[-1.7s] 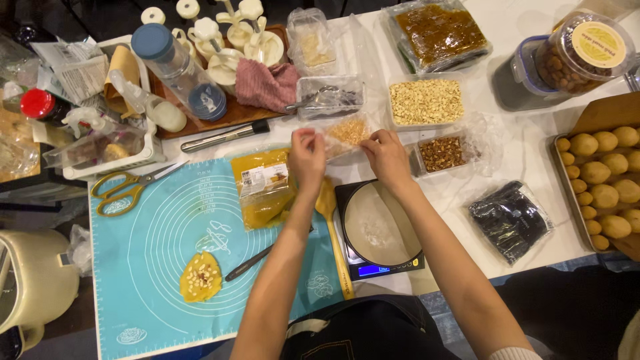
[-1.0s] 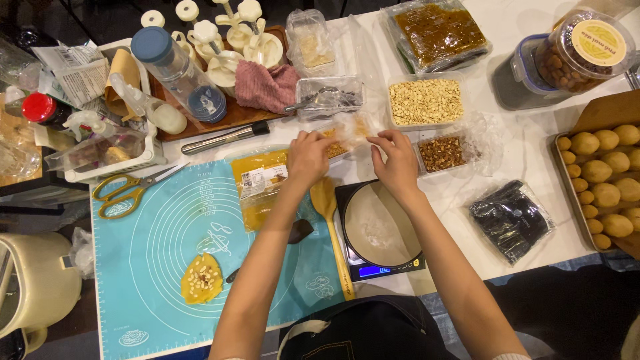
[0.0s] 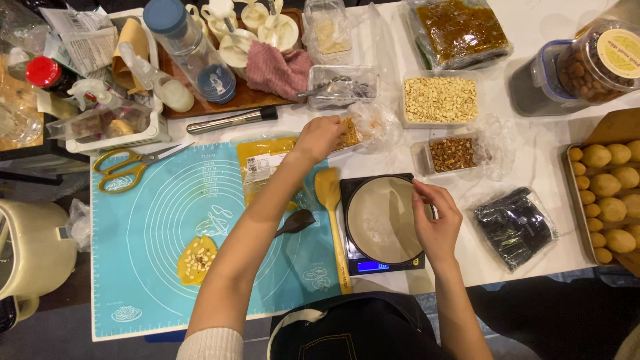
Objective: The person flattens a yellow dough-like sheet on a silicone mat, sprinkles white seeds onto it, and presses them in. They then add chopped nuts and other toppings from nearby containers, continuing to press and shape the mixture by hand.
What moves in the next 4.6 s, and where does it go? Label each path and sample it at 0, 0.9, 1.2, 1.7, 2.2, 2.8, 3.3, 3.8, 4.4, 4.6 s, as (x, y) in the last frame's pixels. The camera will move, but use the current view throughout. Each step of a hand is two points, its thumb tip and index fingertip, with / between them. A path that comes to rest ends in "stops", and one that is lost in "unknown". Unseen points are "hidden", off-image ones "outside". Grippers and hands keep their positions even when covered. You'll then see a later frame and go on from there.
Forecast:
left hand: (340, 139)/(341, 135) (337, 126)/(336, 126) (336, 129)/(332, 127) (288, 152)/(283, 148) (178, 251)/(174, 248) (169, 261)/(168, 256) (168, 258)/(167, 255) (152, 265)/(150, 258) (169, 264)/(170, 257) (170, 266)/(168, 260)
right hand: (415, 194)/(416, 179) (401, 206)/(403, 196) (403, 207)/(402, 195) (394, 210)/(394, 199) (349, 227)/(345, 216) (313, 247)/(311, 235) (284, 262)/(281, 249) (246, 266)/(239, 253) (192, 247)/(186, 223) (189, 248)/(183, 217)

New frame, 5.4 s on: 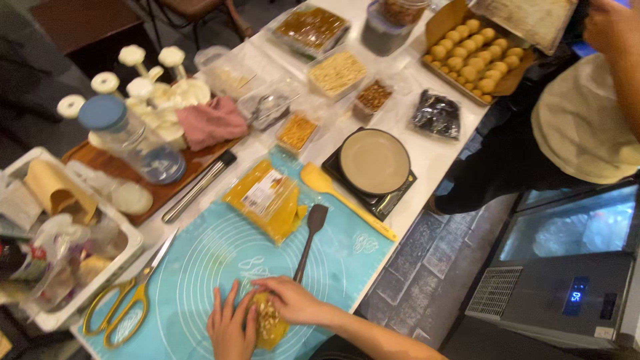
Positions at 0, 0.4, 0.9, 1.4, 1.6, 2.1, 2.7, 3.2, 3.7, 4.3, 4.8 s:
yellow dough sheet with toppings: (268, 320) (264, 320) (259, 325) (268, 314) (270, 318) (267, 314) (265, 318) (266, 314) (271, 315) (265, 293) hidden
left hand: (253, 310)/(250, 292) (249, 310)/(246, 298) (255, 321)/(246, 302) (241, 325)/(238, 304) (242, 318)/(243, 295) (251, 318)/(234, 295) (264, 330)/(247, 303) (246, 315)/(238, 292) (265, 286)/(250, 257) (254, 258)/(222, 241) (262, 262)/(238, 238)
right hand: (274, 299)/(252, 282) (270, 302)/(251, 280) (265, 322)/(247, 293) (286, 292)/(272, 274) (287, 286)/(275, 267) (274, 300)/(255, 275) (274, 307)/(253, 289) (278, 296)/(258, 278) (297, 277)/(288, 260) stops

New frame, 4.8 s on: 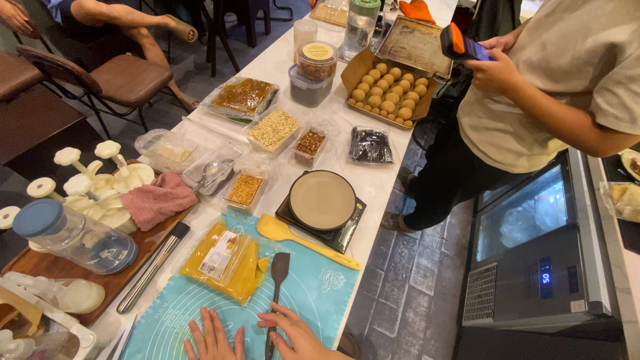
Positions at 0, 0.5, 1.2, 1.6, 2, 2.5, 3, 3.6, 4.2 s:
left hand: (241, 330)/(211, 313) (232, 322)/(198, 312) (257, 329)/(223, 311) (267, 336)/(233, 313) (256, 332)/(231, 310) (259, 323)/(228, 304) (271, 332)/(244, 308) (239, 314)/(209, 302) (235, 329)/(210, 314)
right hand: (273, 336)/(262, 316) (277, 336)/(264, 315) (277, 336)/(265, 314) (277, 336)/(265, 314) (278, 334)/(266, 314) (278, 331)/(267, 311) (277, 328)/(266, 309) (270, 321)/(259, 303) (269, 323)/(258, 304)

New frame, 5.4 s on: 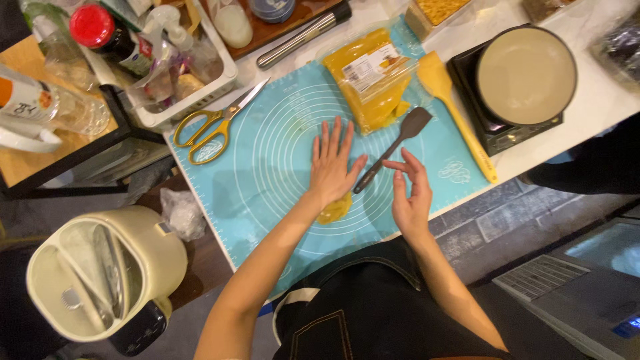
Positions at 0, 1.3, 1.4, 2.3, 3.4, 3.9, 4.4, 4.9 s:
yellow dough sheet with toppings: (335, 207) hidden hidden (338, 204) (308, 212) (315, 205) (311, 207) (320, 209)
left hand: (361, 157)/(345, 123) (362, 176)/(349, 137) (365, 185)/(354, 144) (345, 178)/(337, 141) (374, 199)/(372, 161) (374, 155)/(359, 119) (379, 187)/(376, 153) (395, 178)/(396, 144)
right hand: (396, 174)/(403, 151) (410, 174)/(419, 153) (409, 175)/(419, 154) (400, 173)/(406, 151) (397, 175)/(405, 153) (410, 171)/(417, 149) (414, 171)/(421, 150) (419, 169)/(427, 149)

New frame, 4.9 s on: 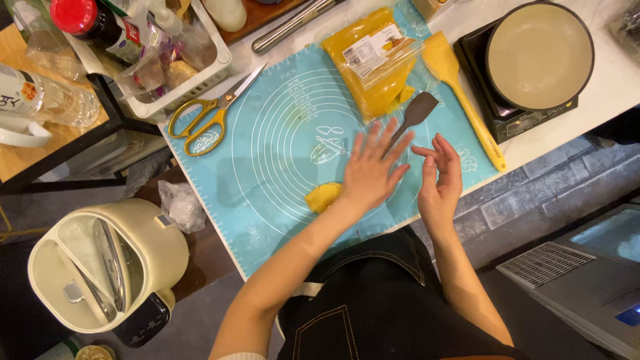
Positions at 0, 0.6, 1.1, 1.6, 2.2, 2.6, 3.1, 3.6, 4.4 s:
yellow dough sheet with toppings: (324, 198) (303, 199) (318, 199) (331, 204) (331, 215) (331, 223) (341, 195) (350, 170) (370, 189)
left hand: (403, 166)/(405, 131) (365, 174)/(356, 138) (388, 166)/(385, 130) (349, 169)/(343, 130) (377, 196)/(369, 149) (348, 175)/(339, 137) (354, 195)/(360, 182) (359, 157)/(346, 121) (386, 192)/(393, 150)
right hand: (428, 158)/(438, 136) (432, 161)/(442, 138) (426, 160)/(435, 137) (424, 163)/(432, 140) (424, 164)/(435, 143) (432, 165)/(442, 145) (435, 164)/(447, 142) (432, 171)/(443, 149) (444, 170)/(457, 149)

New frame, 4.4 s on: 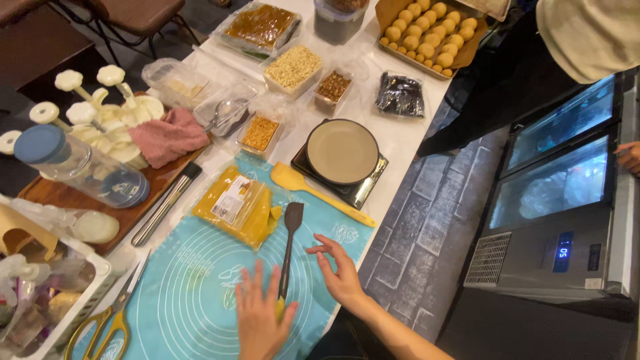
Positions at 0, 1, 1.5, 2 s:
yellow dough sheet with toppings: (279, 309) (246, 328) (247, 349) (256, 311)
left hand: (295, 301)/(275, 267) (216, 329)/(208, 285) outside/(175, 321) outside
right hand: (318, 255)/(316, 235) (277, 272)/(267, 252) (216, 321)/(200, 292) (207, 349)/(186, 316)

